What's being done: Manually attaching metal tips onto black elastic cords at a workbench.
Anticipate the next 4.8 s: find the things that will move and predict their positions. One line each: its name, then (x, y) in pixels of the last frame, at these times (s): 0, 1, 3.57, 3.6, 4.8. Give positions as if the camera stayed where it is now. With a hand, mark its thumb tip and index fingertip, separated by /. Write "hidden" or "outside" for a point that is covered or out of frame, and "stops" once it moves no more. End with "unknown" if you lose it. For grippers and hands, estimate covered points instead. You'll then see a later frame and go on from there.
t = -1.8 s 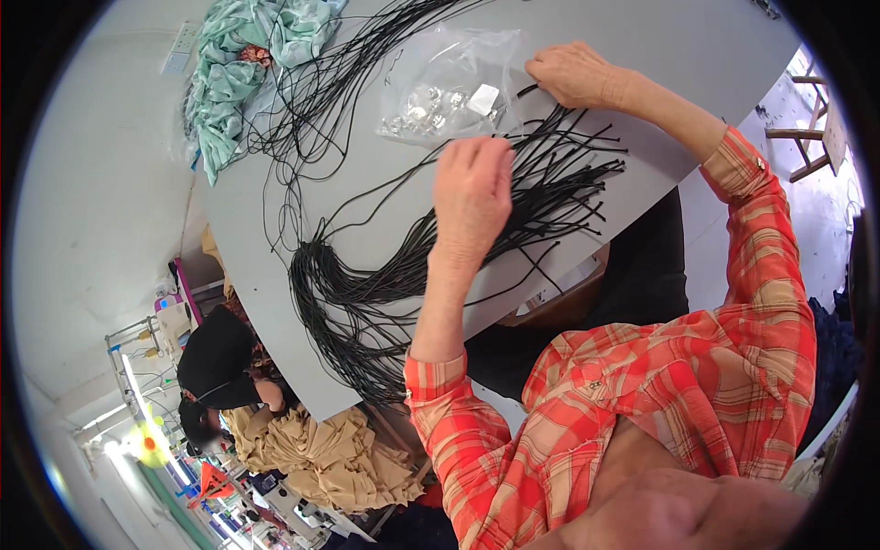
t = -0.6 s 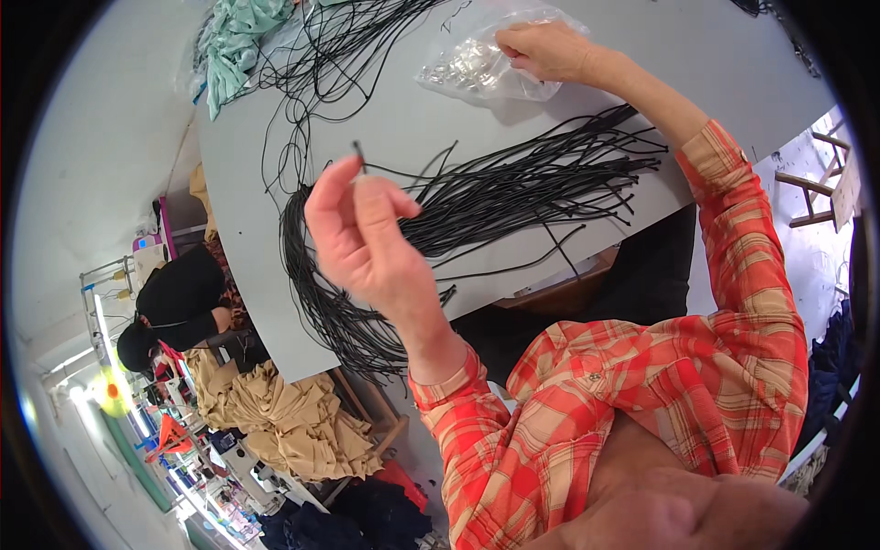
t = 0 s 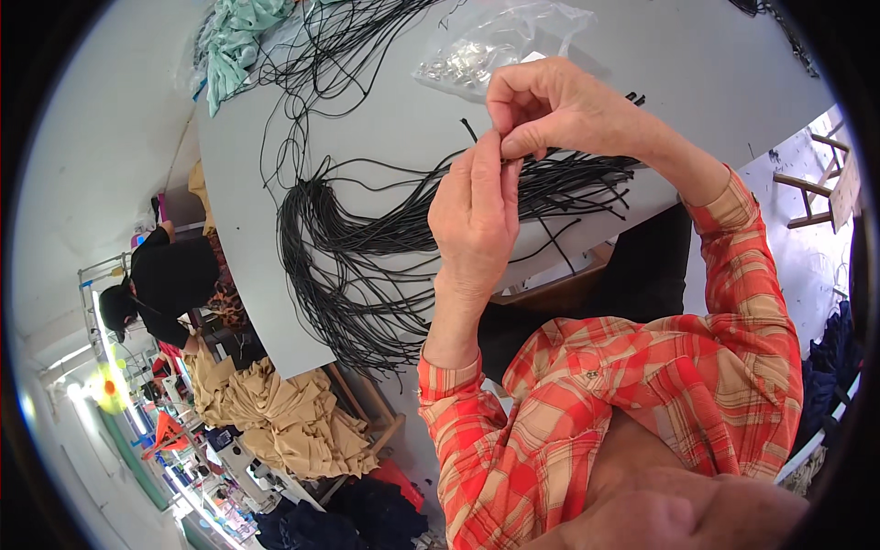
black elastic cord: (470, 131) (497, 174) hidden hidden (451, 187)
silver metal cord tip: hidden (473, 190) hidden hidden (449, 211)
left hand: (507, 159)/(493, 131) (489, 190)/(468, 173) (478, 223)/(468, 213) (475, 221)/(464, 211) (462, 223)/(429, 193)
right hand: (506, 144)/(514, 133) (484, 180)/(485, 175) (475, 204)/(473, 199) (472, 202)/(470, 197) (459, 169)/(458, 163)

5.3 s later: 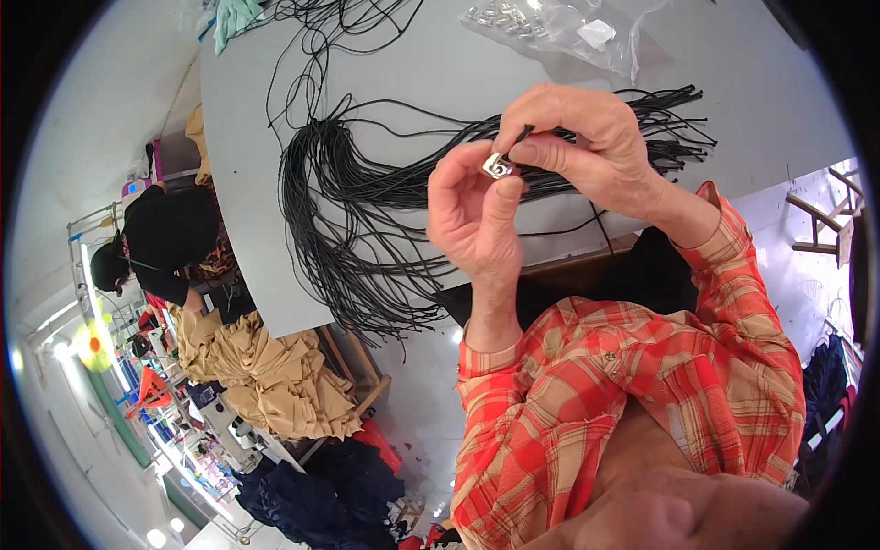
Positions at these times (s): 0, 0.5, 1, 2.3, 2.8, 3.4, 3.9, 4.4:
black elastic cord: (523, 136) (514, 153) (510, 157) (498, 169) (527, 141) (505, 141) (499, 128) (506, 112)
silver metal cord tip: (498, 166) (485, 167) (490, 162) (514, 162) (515, 149) (521, 141) (539, 119) (555, 92)
left hand: (515, 180)/(483, 145) (494, 172)/(485, 140) (483, 168)/(500, 141) (516, 166)/(514, 147) (508, 147)/(508, 131) (488, 142)/(492, 134) (448, 143)/(451, 137) (455, 134)/(456, 131)
right hand: (517, 156)/(505, 145) (508, 163)/(499, 149) (557, 141)/(557, 124) (536, 161)/(520, 148) (530, 152)/(522, 130) (531, 151)/(523, 130) (543, 133)/(542, 110) (556, 105)/(557, 88)

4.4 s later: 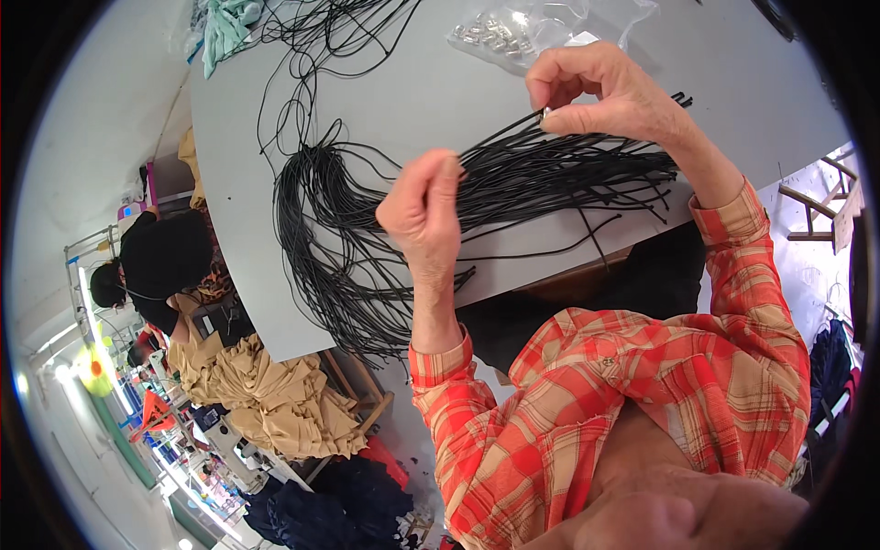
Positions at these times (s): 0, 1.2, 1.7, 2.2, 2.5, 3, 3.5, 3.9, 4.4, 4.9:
black elastic cord: (498, 135) (504, 78) (711, 44) hidden (720, 119) outside hidden hidden hidden hidden
black elastic cord: hidden hidden hidden hidden hidden hidden hidden (517, 108) (547, 120) (511, 84)
left hand: (448, 159)/(449, 156) (333, 152)/(326, 137) (324, 146)/(318, 136) (409, 124)/(376, 98) (727, 216)/(738, 158) (186, 172)/(202, 180) (448, 73)/(445, 50) (478, 108)/(474, 104) (509, 114)/(511, 100) (463, 103)/(457, 96)

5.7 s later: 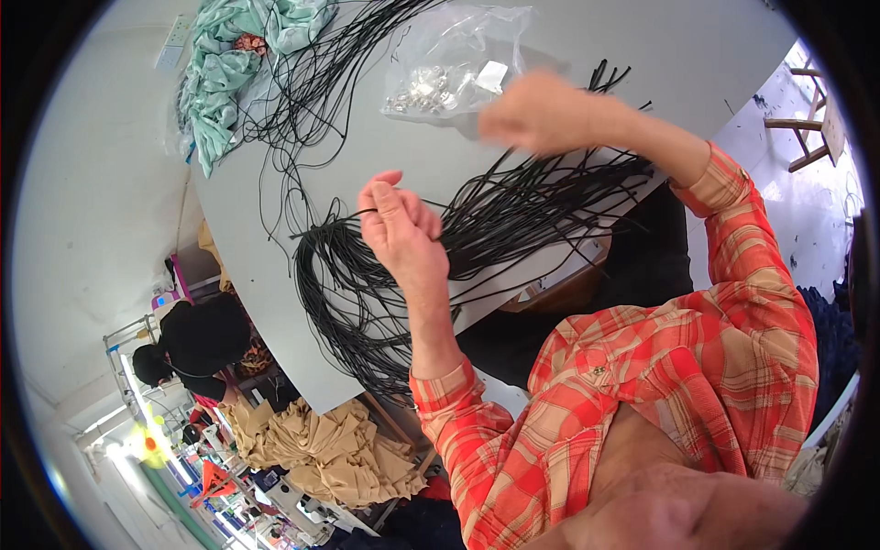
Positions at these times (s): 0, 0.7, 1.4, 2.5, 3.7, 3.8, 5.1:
black elastic cord: (429, 202) (400, 169) (449, 161) (438, 166) (450, 202) (450, 202) (462, 212)
silver metal cord tip: hidden hidden hidden (452, 179) (438, 215) (439, 214) (455, 220)
left hand: (374, 183)/(406, 177) (429, 182)/(455, 191) (477, 177)/(471, 173) (443, 185)/(450, 170) (437, 222)/(446, 198) (436, 222)/(445, 199) (458, 219)/(447, 195)
right hand: (498, 137)/(499, 131) (472, 67)/(471, 54) (469, 178)/(452, 160) (461, 171)/(457, 166) (475, 186)/(468, 182) (476, 185)/(469, 183) (463, 220)/(451, 215)

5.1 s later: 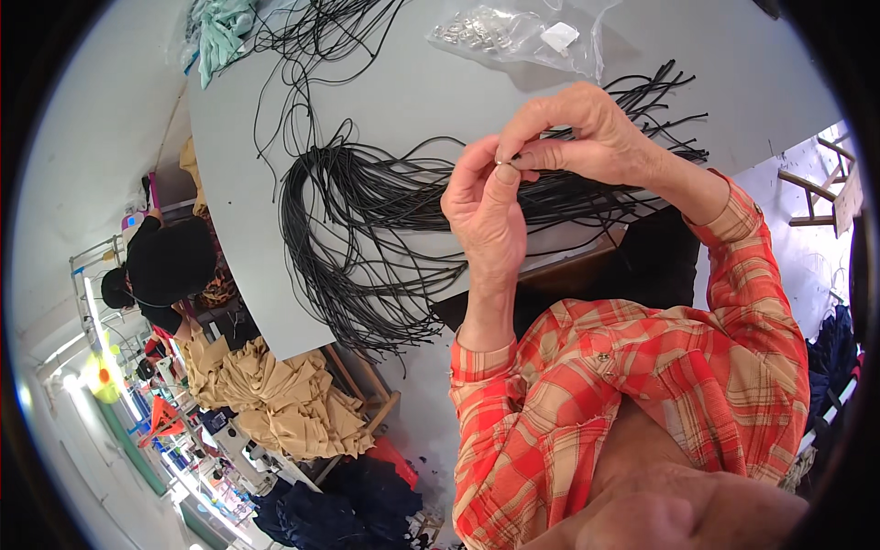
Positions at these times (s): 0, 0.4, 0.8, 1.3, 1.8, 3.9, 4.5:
black elastic cord: (517, 157) (533, 174) (524, 138) (530, 156) (520, 173) (491, 168) (478, 169)
silver metal cord tip: (503, 164) (493, 140) (505, 152) (492, 179) (505, 177) (524, 154) (515, 162)
left hand: (509, 163)/(499, 135) (484, 152)/(504, 117) (502, 164)/(513, 132) (504, 184)/(505, 167) (519, 182)/(511, 166) (476, 178)/(474, 167) (489, 170)/(498, 168)
right hand: (519, 165)/(507, 156) (508, 163)/(502, 151) (535, 143)/(523, 129) (556, 145)/(532, 115) (539, 158)/(534, 145) (529, 169)/(519, 146) (525, 176)/(514, 156)

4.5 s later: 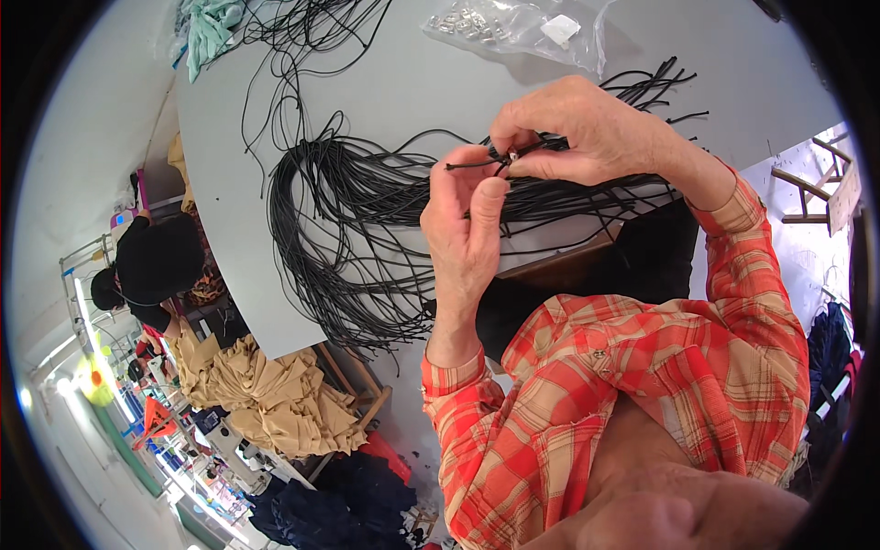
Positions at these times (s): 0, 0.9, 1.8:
black elastic cord: (474, 164) (448, 225) (454, 89)
left hand: (486, 165)/(494, 163) (486, 191)/(494, 195) (382, 158)/(378, 145)
right hand: (523, 172)/(512, 151) (525, 178)/(513, 162) (683, 17)/outside

